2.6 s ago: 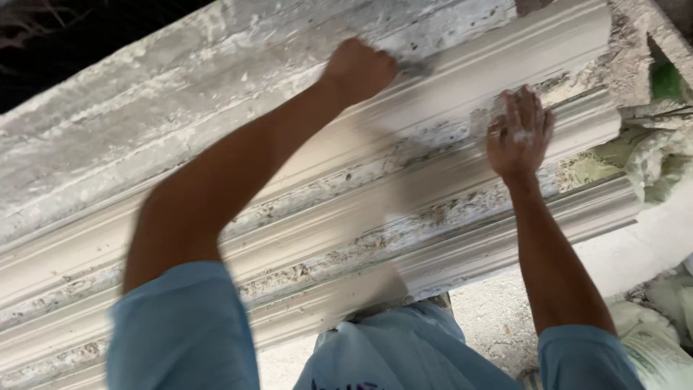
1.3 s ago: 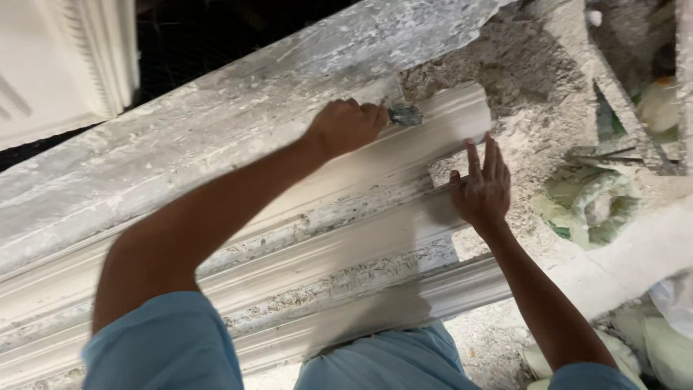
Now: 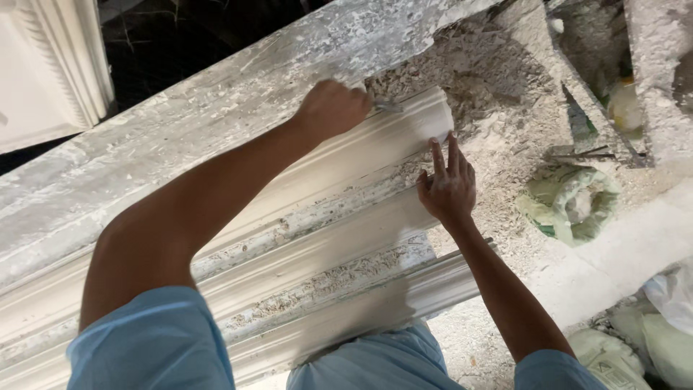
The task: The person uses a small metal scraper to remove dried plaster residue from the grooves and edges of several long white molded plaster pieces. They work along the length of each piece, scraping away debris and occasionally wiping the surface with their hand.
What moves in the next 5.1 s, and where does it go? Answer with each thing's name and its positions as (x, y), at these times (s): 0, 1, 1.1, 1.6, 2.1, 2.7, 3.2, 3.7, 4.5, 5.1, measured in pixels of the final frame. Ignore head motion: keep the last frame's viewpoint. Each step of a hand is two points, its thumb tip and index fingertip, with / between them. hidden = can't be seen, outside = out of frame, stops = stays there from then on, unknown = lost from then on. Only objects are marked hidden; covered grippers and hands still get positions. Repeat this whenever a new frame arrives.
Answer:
small metal scraper: (377, 105) (341, 212) (322, 244) (385, 240) (497, 199) (498, 153) (503, 155) (469, 154) (467, 149) (472, 143)
left hand: (355, 106)/(352, 95) (342, 236)/(341, 228) (320, 265)/(324, 253) (374, 273)/(378, 248) (390, 169)/(373, 143) (379, 175)/(364, 146) (377, 179)/(363, 147) (377, 178)/(361, 148) (377, 181)/(361, 150) (381, 184)/(362, 153)
right hand: (426, 170)/(436, 137) (430, 161)/(431, 136) (407, 176)/(410, 151) (392, 257)/(387, 229) (502, 220)/(498, 197) (512, 165)/(503, 155) (507, 163)/(497, 155) (490, 164)/(479, 156) (490, 161)/(481, 152) (484, 155)/(478, 143)

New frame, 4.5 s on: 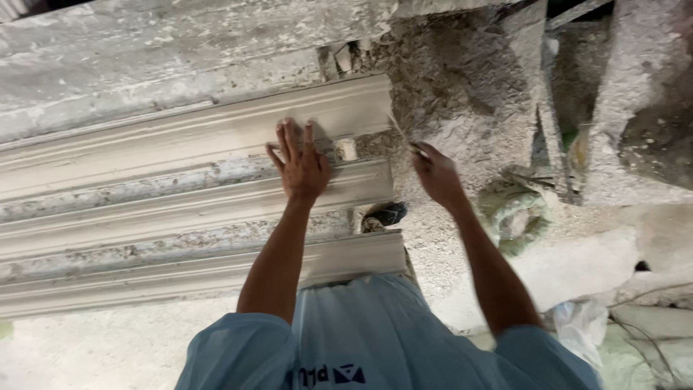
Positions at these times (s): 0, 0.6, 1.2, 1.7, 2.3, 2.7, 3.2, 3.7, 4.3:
small metal scraper: (410, 143) (415, 138) (450, 163) (449, 163) (432, 154) (417, 124) (407, 82) (407, 147) (304, 248)
left hand: (319, 151)/(307, 116) (323, 154)/(309, 119) (321, 152)/(308, 118) (320, 145)/(306, 114) (308, 88)/(302, 69) (309, 91)/(305, 72) (309, 88)/(305, 75) (310, 73)/(304, 66) (302, 270)/(314, 256)
right hand: (426, 160)/(424, 149) (421, 152)/(423, 140) (449, 173)/(450, 163) (452, 176)/(453, 164) (428, 160)/(427, 150) (423, 134)/(422, 126) (413, 92)/(414, 86) (410, 131)/(410, 148) (316, 255)/(314, 254)

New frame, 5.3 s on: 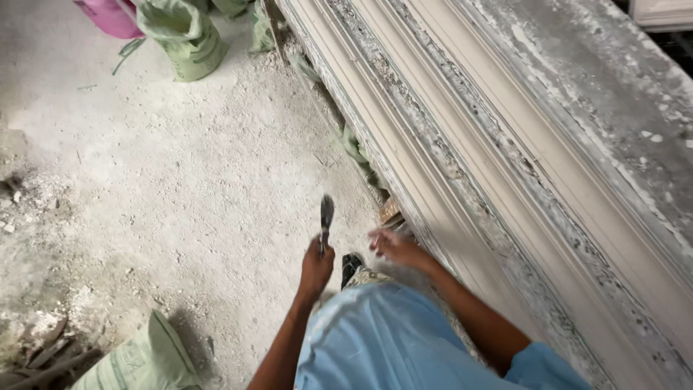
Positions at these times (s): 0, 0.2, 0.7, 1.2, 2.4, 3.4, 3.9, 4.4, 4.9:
small metal scraper: (326, 223) (317, 169) (369, 34) outside outside outside outside outside (373, 21)
left hand: (330, 245)/(327, 236) (320, 198)/(317, 180) (370, 46)/(365, 33) outside outside outside outside outside (372, 28)/(367, 25)
right hand: (373, 244)/(368, 238) (397, 188)/(391, 179) (461, 87)/(472, 81) (454, 76)/(489, 78) (452, 78)/(486, 81) (450, 76)/(483, 81) (451, 78)/(484, 81) (450, 80)/(483, 86) (451, 83)/(483, 88)

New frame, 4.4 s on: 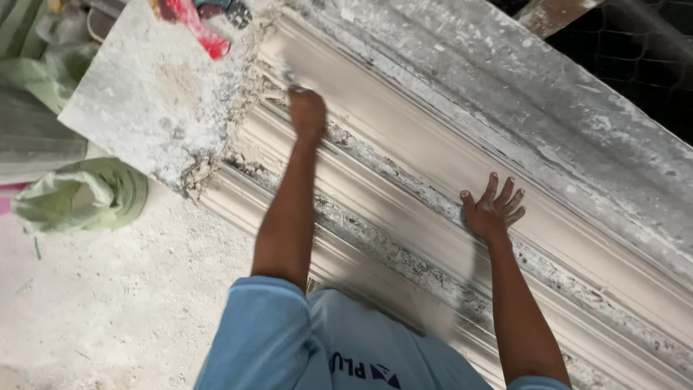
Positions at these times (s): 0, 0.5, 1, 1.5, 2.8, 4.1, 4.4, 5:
small metal scraper: (290, 80) (338, 161) (325, 158) (288, 82) (295, 100) (352, 135) (347, 130) (407, 170)
left hand: (287, 54)/(268, 57) (345, 177)/(332, 164) (307, 175)/(315, 158) (265, 88)/(280, 88) (283, 115)/(303, 113) (327, 137)/(341, 135) (331, 140)/(346, 139) (379, 170)/(386, 168)
right hand: (460, 189)/(495, 170) (460, 187)/(493, 169) (458, 211)/(485, 197) (453, 216)/(477, 208) (449, 224)/(473, 217) (446, 220)/(471, 215) (447, 220)/(470, 214) (445, 216)/(468, 209)

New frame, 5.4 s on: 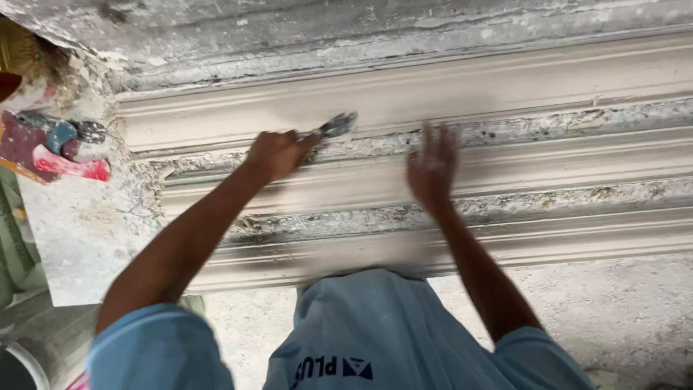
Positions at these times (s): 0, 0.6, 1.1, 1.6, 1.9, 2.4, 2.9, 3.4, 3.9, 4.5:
small metal scraper: (327, 130) (331, 138) (353, 134) (392, 128) (512, 114) (530, 109) (567, 106) (612, 94) (602, 95) (598, 98)
left hand: (294, 155)/(307, 144) (319, 160)/(328, 145) (337, 157)/(350, 141) (374, 157)/(387, 138) (485, 135)/(502, 123) (505, 134)/(513, 119) (547, 130)/(553, 115) (580, 115)/(589, 107) (582, 120)/(589, 110) (591, 119)/(587, 110)
right hand: (412, 144)/(428, 120) (537, 130)/(560, 109) (537, 128)/(559, 108) (534, 127)/(551, 109) (530, 125)/(553, 102) (690, 110)/outside outside (688, 108)/outside outside outside

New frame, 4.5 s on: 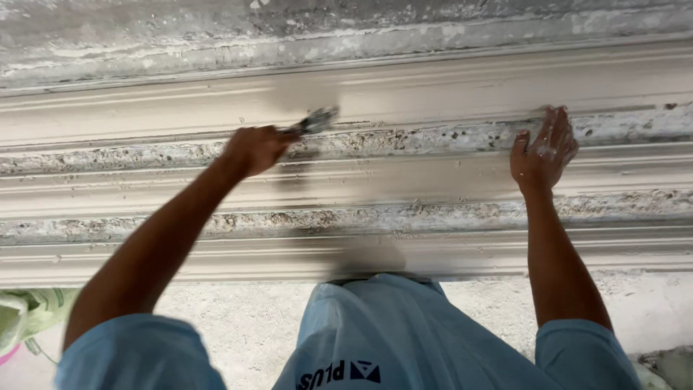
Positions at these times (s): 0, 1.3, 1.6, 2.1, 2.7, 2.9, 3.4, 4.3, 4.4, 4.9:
small metal scraper: (306, 126) (455, 114) (442, 117) (499, 115) (527, 114) (510, 115) (574, 107) (573, 114) (559, 113) (570, 114)
left hand: (294, 146)/(303, 136) (428, 133)/(441, 124) (421, 138)/(430, 131) (474, 135)/(484, 124) (503, 135)/(511, 125) (492, 135)/(503, 124) (550, 130)/(550, 123) (566, 136)/(569, 127) (544, 138)/(544, 130) (554, 133)/(556, 124)
right hand: (523, 131)/(551, 104) (518, 132)/(544, 105) (589, 135)/(620, 105) (669, 127)/outside (670, 127)/outside (663, 131)/outside (651, 128)/(681, 97) outside outside outside

